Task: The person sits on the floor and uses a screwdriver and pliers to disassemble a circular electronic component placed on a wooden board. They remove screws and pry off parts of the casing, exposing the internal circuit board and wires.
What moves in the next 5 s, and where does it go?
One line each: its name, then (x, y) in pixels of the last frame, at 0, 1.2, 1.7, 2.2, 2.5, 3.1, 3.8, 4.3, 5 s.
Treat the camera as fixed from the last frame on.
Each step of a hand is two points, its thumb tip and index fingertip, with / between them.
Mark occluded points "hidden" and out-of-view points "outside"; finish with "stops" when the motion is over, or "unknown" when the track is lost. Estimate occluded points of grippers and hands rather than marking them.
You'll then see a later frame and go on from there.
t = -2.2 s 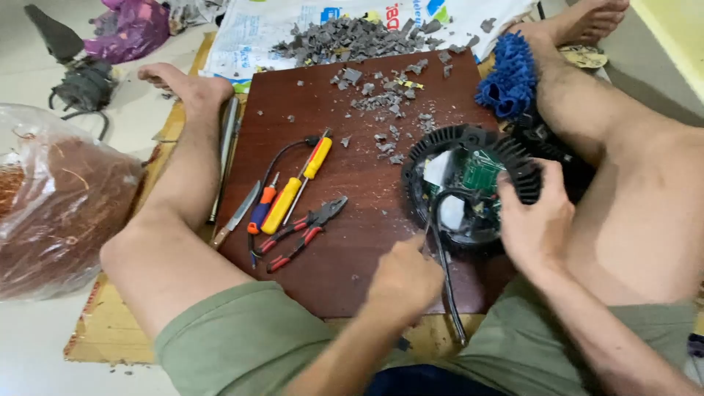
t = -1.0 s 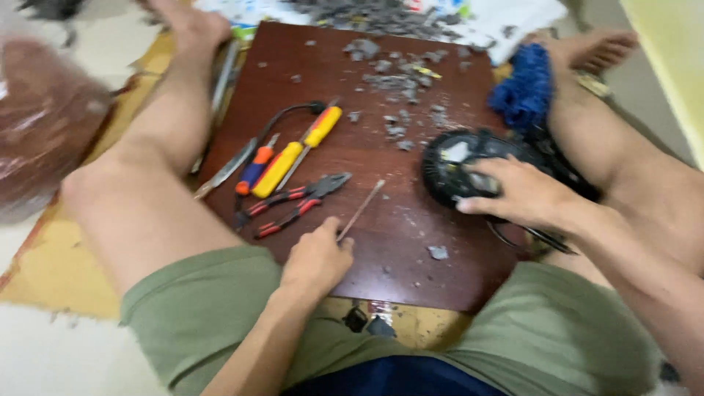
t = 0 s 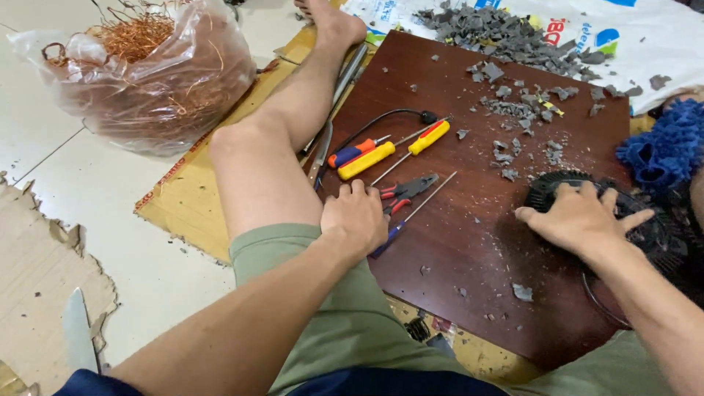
round black finned housing with circuit board: (600, 225) (550, 251) (550, 255) (552, 251) (565, 248) (562, 234) (564, 225) (565, 213) (560, 217)
blue-handled flat screwdriver: (409, 217) (447, 243) (450, 246) (445, 247) (454, 241) (452, 243) (476, 236) (477, 230) (493, 226)
left hand: (389, 216)/(370, 191) (445, 236)/(430, 247) (454, 239)/(421, 240) (448, 236)/(403, 259) (456, 224)/(419, 238) (439, 229)/(424, 265) (473, 232)/(447, 262) (474, 229)/(447, 258) (484, 236)/(488, 243)
right hand: (512, 208)/(558, 198) (585, 193)/(600, 213) (587, 189)/(597, 200) (588, 186)/(608, 230) (596, 183)/(608, 208) (614, 182)/(622, 226) (625, 182)/(637, 207) (625, 171)/(629, 205) (618, 172)/(623, 206)

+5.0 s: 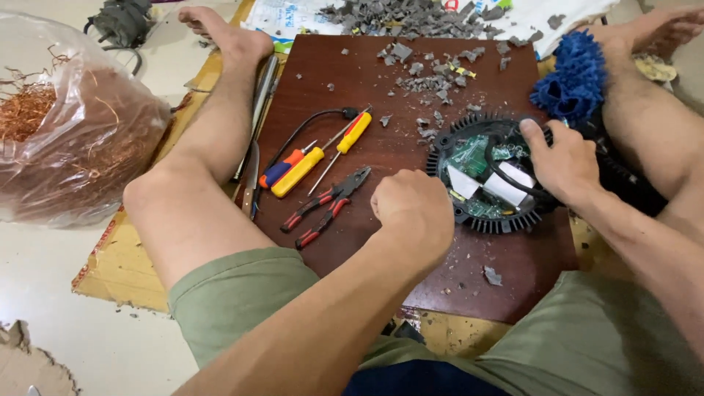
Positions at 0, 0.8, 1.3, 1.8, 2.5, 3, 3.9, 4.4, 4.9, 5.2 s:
round black finned housing with circuit board: (491, 174) (491, 171) (490, 165) (485, 159) (484, 170) (485, 162) (477, 178) stops
blue-handled flat screwdriver: (424, 204) (404, 191) (402, 190) (403, 193) (405, 199) (404, 192) (407, 202) (405, 204) (398, 195) (386, 218)
left hand: (414, 217)/(422, 222) (403, 193)/(383, 205) (398, 192)/(384, 204) (396, 202)/(385, 216) (404, 203)/(386, 218) (400, 197)/(385, 209) (404, 200)/(390, 216) (405, 206)/(392, 221) (395, 199)/(387, 214) (378, 227)/(373, 241)
right hand: (526, 118)/(541, 148) (528, 117)/(540, 139) (527, 113)/(535, 132) (514, 106)/(525, 121) (516, 115)/(528, 127) (518, 109)/(528, 122) (499, 119)/(510, 133) (500, 121)/(512, 125) (495, 115)/(507, 127) (535, 142)/(552, 161)

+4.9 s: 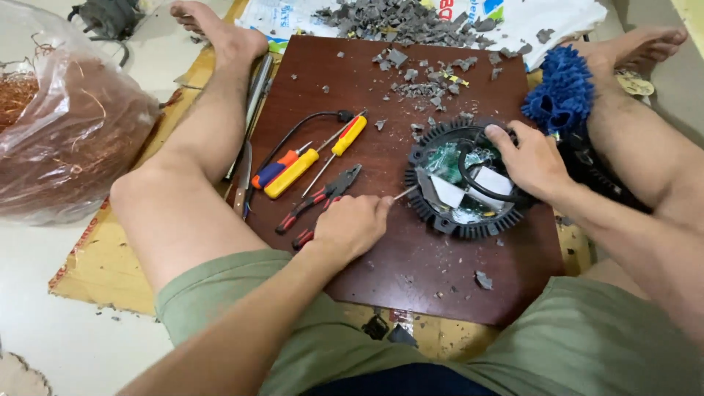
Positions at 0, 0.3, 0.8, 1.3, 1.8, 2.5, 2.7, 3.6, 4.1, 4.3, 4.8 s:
round black finned housing with circuit board: (468, 179) (468, 183) (472, 186) (480, 179) (485, 178) (485, 169) (485, 172) (488, 179) stops
blue-handled flat screwdriver: (391, 200) (378, 222) (428, 245) (438, 247) (442, 220) (451, 243) (437, 241) (413, 241) (444, 249) (444, 246) (434, 214)
left hand: (388, 203)/(379, 218) (371, 231)/(365, 245) (404, 262)/(397, 267) (435, 259)/(430, 285) (437, 245)/(427, 255) (452, 248)/(451, 272) (442, 243)/(446, 247) (408, 249)/(398, 262) (440, 252)/(447, 280) (441, 252)/(441, 280) (418, 239)/(419, 246)
right hand: (486, 125)/(496, 137) (522, 152)/(538, 171) (484, 140)/(504, 128) (517, 137)/(523, 136) (525, 141)/(530, 142) (528, 128)/(534, 128) (529, 133)/(533, 135) (490, 121)/(511, 118) (500, 120)/(521, 124) (501, 114)/(521, 117) (512, 127)/(531, 131)

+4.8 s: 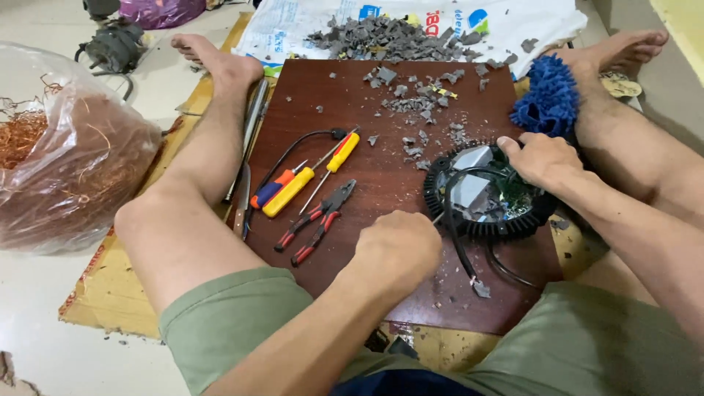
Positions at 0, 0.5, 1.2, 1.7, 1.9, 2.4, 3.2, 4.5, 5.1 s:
round black finned housing with circuit board: (488, 189) (492, 185) (492, 194) (454, 202) (457, 203) (460, 200) (454, 198) (452, 192) (457, 188)
blue-handled flat screwdriver: (429, 225) (431, 255) (422, 208) (360, 214) (365, 215) (394, 215) (391, 232) (382, 249) (402, 239)
left hand: (413, 251)/(416, 258) (432, 257)/(430, 287) (407, 208)/(397, 225) (350, 221)/(351, 221) (347, 219)/(348, 220) (373, 208)/(354, 209) (367, 229)/(359, 243) (387, 246)/(385, 265) (398, 245)/(385, 269)
right hand: (503, 138)/(524, 141) (501, 130)/(523, 132) (525, 149)/(547, 148) (467, 164)/(512, 134) (472, 195)/(522, 169) (487, 154)/(492, 150) (486, 153)/(489, 154) (480, 146)/(488, 150) (497, 148)/(503, 149)

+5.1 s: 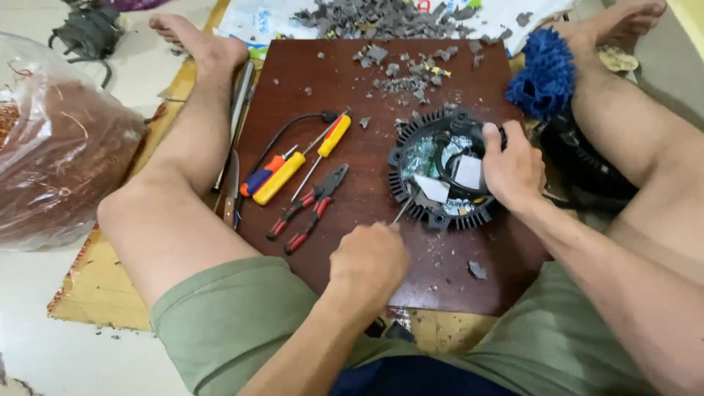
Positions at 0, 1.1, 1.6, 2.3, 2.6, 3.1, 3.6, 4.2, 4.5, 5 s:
blue-handled flat screwdriver: (393, 223) (400, 207) (369, 223) (345, 223) (300, 256) stops
large yellow-handled screwdriver: (292, 164) (292, 164) (292, 164) (292, 164) (292, 164) (296, 162) (333, 199) (380, 224) (393, 214) (401, 204)
left hand: (390, 230)/(378, 254) (406, 208)/(396, 214) (364, 244)/(363, 231) (330, 251)/(323, 238) (289, 203)/(276, 191) (278, 164)/(271, 171) (326, 207)/(315, 204) (384, 242)/(369, 237) (396, 224)/(379, 225) (405, 215)/(380, 219)
right hand: (488, 124)/(495, 125) (485, 123)/(489, 148) (402, 188)/(416, 167) (416, 184)/(425, 164) (446, 153)/(457, 132) (458, 129)/(475, 133) (462, 132)/(478, 117) (463, 131)/(475, 116) (461, 133)/(476, 120) (462, 123)/(480, 129)

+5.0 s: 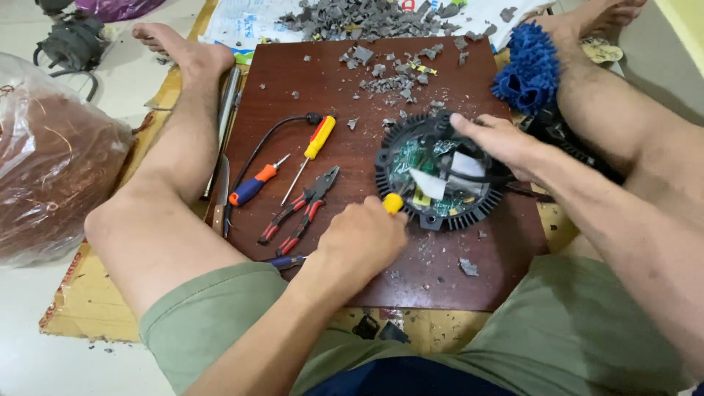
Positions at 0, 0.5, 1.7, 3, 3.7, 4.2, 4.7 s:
round black finned housing with circuit board: (439, 171) (435, 186) (427, 181) (419, 172) (425, 166) stops
large yellow-handled screwdriver: (391, 205) (383, 211) (342, 224) (331, 207) (351, 212) (351, 212) (337, 206)
left hand: (397, 215)/(372, 220) (384, 220)/(368, 229) (350, 239)/(332, 232) (336, 243)/(323, 217) (331, 259)/(328, 250) (351, 245)/(339, 244) (344, 232)/(332, 214)
right hand: (451, 121)/(470, 126) (416, 140)/(451, 142) (362, 189)/(376, 174) (431, 134)/(434, 135) (448, 130)/(439, 128) stops

